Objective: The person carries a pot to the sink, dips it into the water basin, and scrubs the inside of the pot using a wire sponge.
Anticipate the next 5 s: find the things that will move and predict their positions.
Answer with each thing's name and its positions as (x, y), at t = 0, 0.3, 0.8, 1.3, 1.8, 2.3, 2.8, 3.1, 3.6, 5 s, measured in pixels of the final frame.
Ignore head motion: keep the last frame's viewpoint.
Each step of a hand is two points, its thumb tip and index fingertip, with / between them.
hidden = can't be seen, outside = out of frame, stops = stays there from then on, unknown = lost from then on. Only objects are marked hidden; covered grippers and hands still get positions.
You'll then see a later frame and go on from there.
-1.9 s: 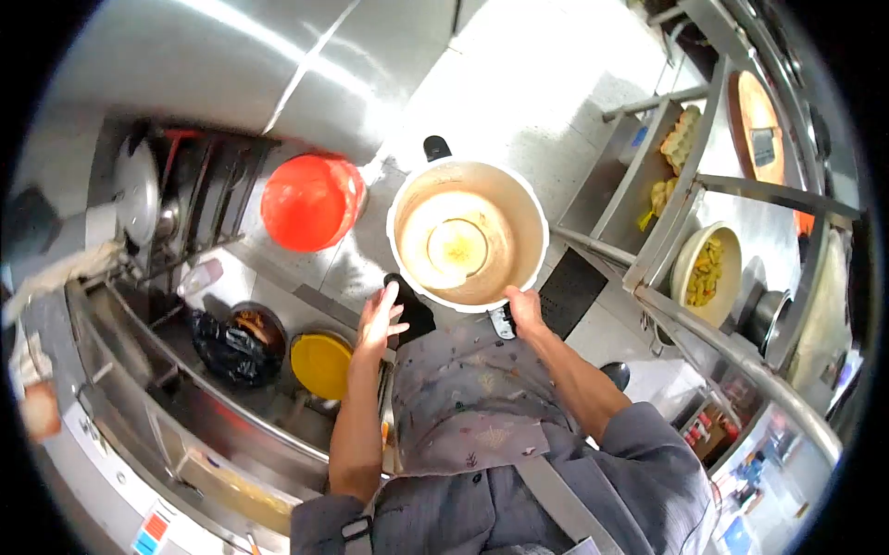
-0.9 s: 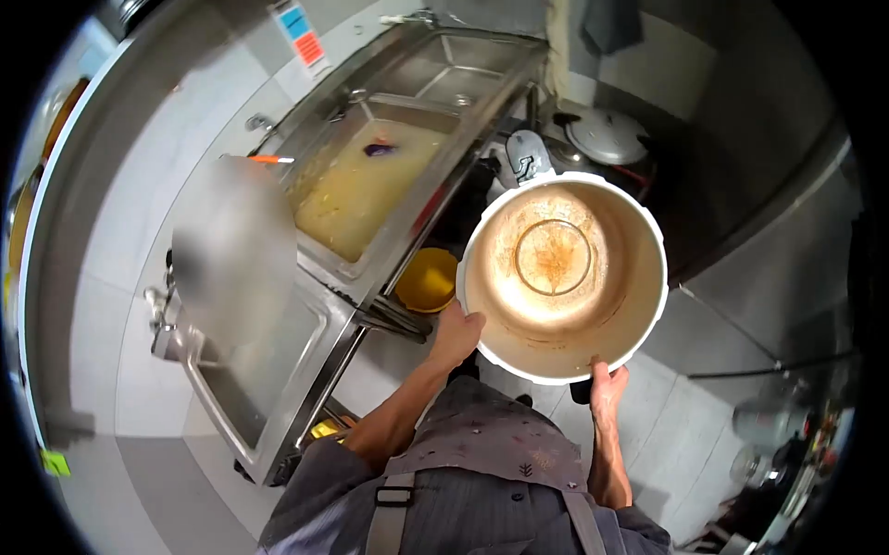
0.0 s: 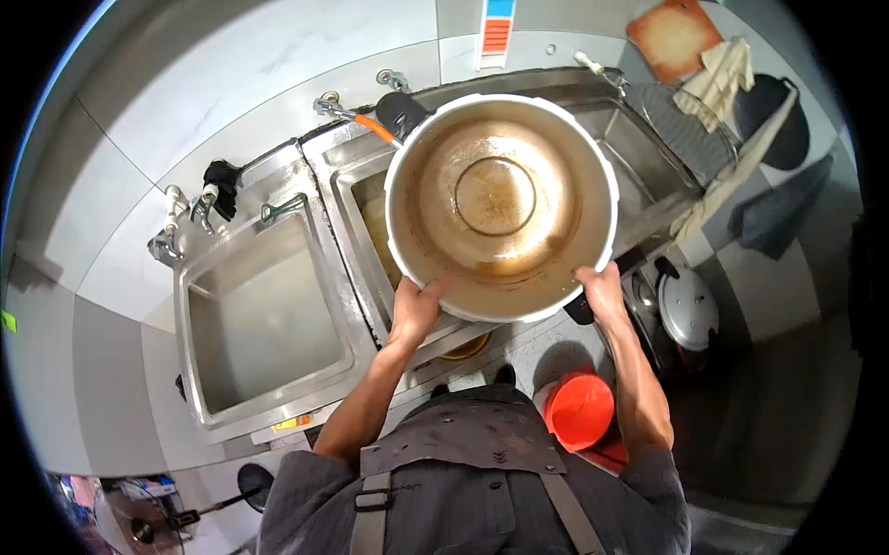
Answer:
large metal pot with black handles: (501, 207) (476, 195) (463, 204) (459, 207) (457, 208) (466, 200) (457, 216) (453, 215) (463, 207) (481, 194)
left hand: (443, 277)/(445, 271) (448, 259)/(447, 260) (451, 263)/(447, 268) (440, 266)/(430, 268) (443, 278)/(431, 278) (428, 267)/(427, 271) (417, 295)/(408, 295) (430, 280)/(428, 278) (437, 274)/(434, 267) (428, 217)/(416, 226)
right hand: (581, 270)/(572, 266) (551, 218)/(546, 220) (532, 212)/(530, 214) (526, 212)/(525, 204) (524, 228)/(525, 222) (536, 241)/(525, 229) (545, 237)/(543, 238) (543, 253)/(542, 255) (527, 241)/(519, 241) (479, 242)/(475, 221)

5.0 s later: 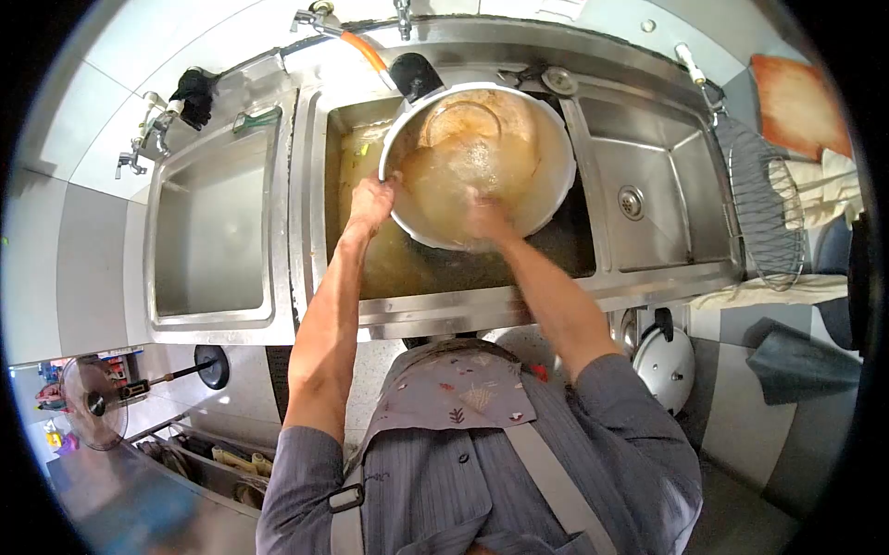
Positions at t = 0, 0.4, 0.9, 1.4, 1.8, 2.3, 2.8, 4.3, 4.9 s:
large metal pot with black handles: (476, 165) (460, 167) (466, 169) (460, 166) (453, 167) (455, 169) (460, 167) (462, 176) (455, 176)
gray wire sponge: hidden (466, 230) (438, 223) (453, 171) (466, 130) (401, 142) (547, 177) (556, 174) (539, 167)
left hand: (397, 175)/(385, 178) (383, 191)/(378, 191) (386, 205)/(384, 189) (384, 204)/(383, 202) (379, 207)/(383, 208) (382, 206)/(386, 206) (394, 211)/(393, 208) (378, 160)/(359, 150) (412, 231)/(398, 222)
right hand: (463, 213)/(469, 186) (472, 241)/(470, 220) (442, 228)/(431, 205) (406, 198)/(410, 193) (462, 141)/(475, 118) (398, 141)/(396, 137) (546, 190)/(561, 172) (545, 194)/(561, 184) (541, 176)/(549, 174)

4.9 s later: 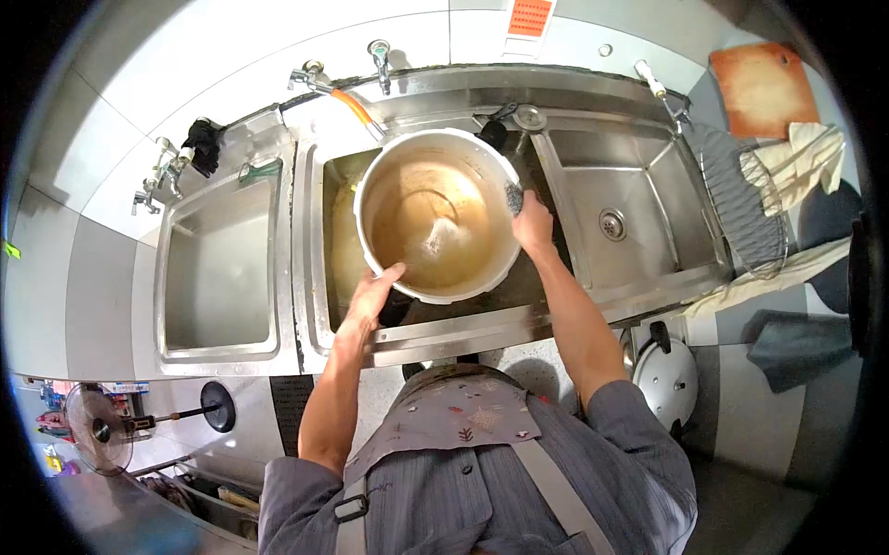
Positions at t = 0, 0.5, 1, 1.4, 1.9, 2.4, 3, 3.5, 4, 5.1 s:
large metal pot with black handles: (438, 215) (447, 206) (466, 214) (456, 204) (430, 220) (439, 213) (459, 197) (449, 226) (422, 221) (446, 221)
gray wire sponge: (514, 200) (514, 224) (506, 245) (515, 223) (505, 209) (512, 224) (513, 236) (510, 253) (503, 211) (523, 198)
left hand: (400, 265)/(389, 260) (413, 255)/(397, 237) (488, 263)/(478, 236) (386, 229)/(381, 222) (360, 276)/(359, 273) (396, 254)/(390, 235) (407, 161)/(406, 159) (362, 258)/(358, 241) (332, 264)/(327, 252) (390, 280)/(384, 282)
right hand: (517, 208)/(524, 205) (508, 238)/(523, 229) (512, 262)/(512, 262) (504, 237)/(515, 233) (499, 221)/(500, 206) (505, 239)/(513, 234) (501, 255)/(509, 260) (504, 275)/(508, 272) (498, 227)/(501, 221) (515, 202)/(531, 182)

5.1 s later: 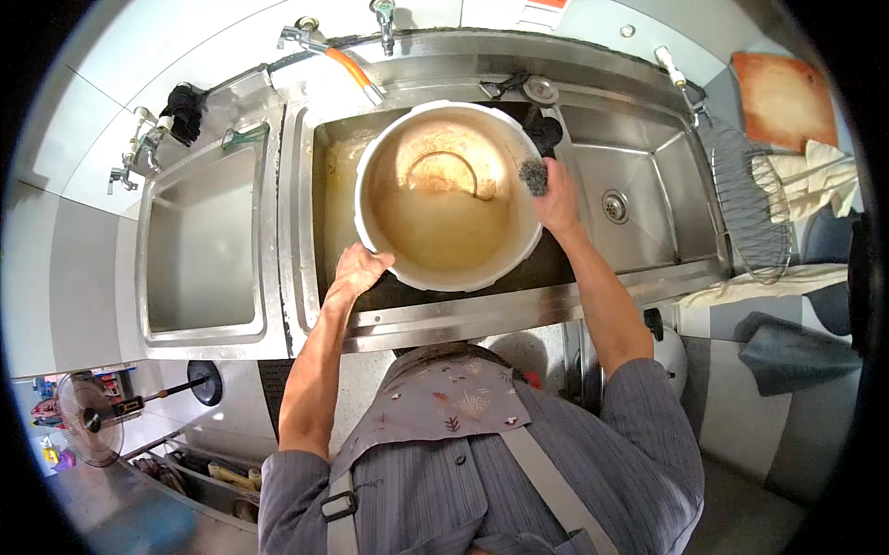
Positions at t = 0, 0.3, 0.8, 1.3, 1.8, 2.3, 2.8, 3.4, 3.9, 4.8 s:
large metal pot with black handles: (449, 196) (455, 197) (446, 193) (456, 192) (456, 198) (470, 201) (457, 197) (462, 192) (466, 200) (471, 202)
gray wire sponge: (533, 176) (544, 185) (515, 178) hidden hidden hidden (443, 278) (457, 264) (427, 242) (407, 186)
left hand: (385, 257)/(378, 258) (388, 251)/(379, 250) (384, 236)/(365, 253) (388, 236)/(374, 253) (383, 240)/(373, 257) (396, 238)/(384, 251) (383, 233)/(376, 244) (392, 234)/(383, 247) (356, 211)/(377, 235) (374, 226)/(375, 245)
right hand: (524, 180)/(543, 161) (534, 188)/(550, 173) (531, 182)/(526, 162) (485, 226)/(482, 218) (433, 286)/(433, 280) (429, 279)/(428, 270) (453, 285)/(453, 275) (460, 270)/(462, 269) (427, 251)/(424, 248) (458, 106)/(460, 94)

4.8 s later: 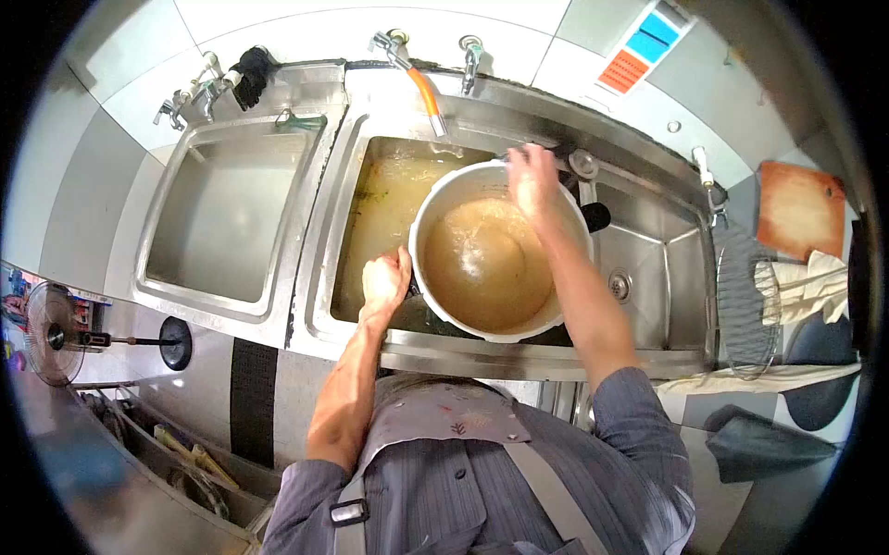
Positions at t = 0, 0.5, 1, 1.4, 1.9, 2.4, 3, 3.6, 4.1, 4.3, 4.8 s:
large metal pot with black handles: (500, 251) (502, 251) (500, 251) (492, 251) (474, 251) (461, 255) (480, 253) (495, 253) (496, 250) (488, 244) (485, 234)
gray wire sponge: (446, 220) (445, 185) (541, 231) (453, 273) hidden hidden hidden hidden (495, 171) (556, 196) (560, 253)
left hand: (405, 248)/(399, 266) (407, 247)/(401, 265) (381, 216)/(387, 231) (366, 225)/(382, 225) (363, 215)/(377, 213) (372, 212)/(384, 213) (393, 218)/(388, 223) (430, 270)/(412, 259) (423, 266)/(422, 252) (415, 258)/(414, 253) (415, 237)/(413, 231)
right hand: (512, 160)/(517, 150) (452, 194)/(444, 182) (550, 237)/(545, 225) (457, 281)/(453, 272) (386, 262)/(386, 248) (396, 246)/(403, 240) (435, 293)/(443, 290) (506, 240)/(507, 232) (503, 184)/(504, 170) (561, 204)/(559, 188) (565, 264)/(566, 252)

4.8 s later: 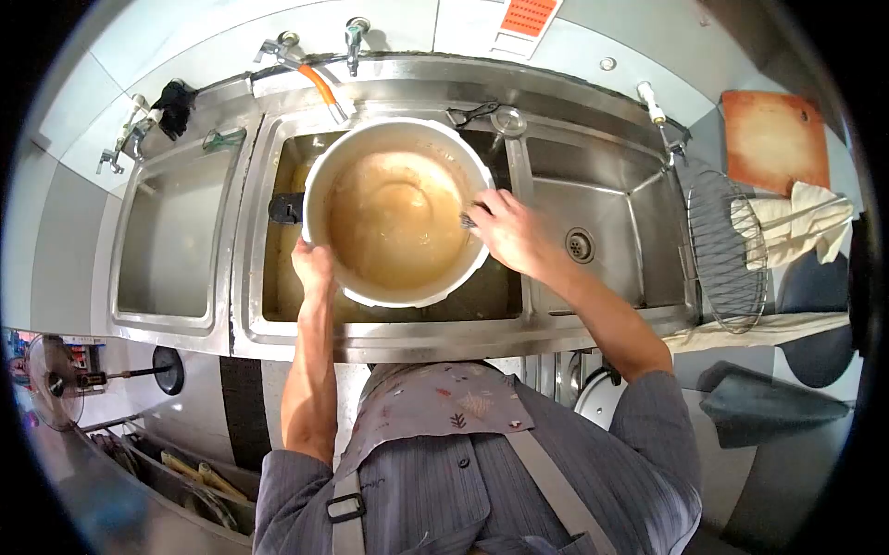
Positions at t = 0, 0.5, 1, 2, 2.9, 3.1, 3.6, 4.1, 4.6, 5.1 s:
large metal pot with black handles: (399, 212) (396, 211) (396, 214) (412, 225) stops
gray wire sponge: (469, 219) (384, 253) hidden hidden hidden (433, 303) hidden hidden hidden (405, 290)
left hand: (326, 229)/(326, 223) (328, 246)/(328, 235) (326, 252)/(323, 230) (333, 247)/(332, 228) stops
right hand: (477, 230)/(475, 217) (390, 255)/(392, 239) (459, 217)/(464, 205) (447, 294)/(455, 292) (460, 288)/(464, 287) (433, 302)/(442, 298) (468, 290)/(474, 285) (389, 287)/(396, 290) (481, 257)/(486, 247) (404, 293)/(408, 288)

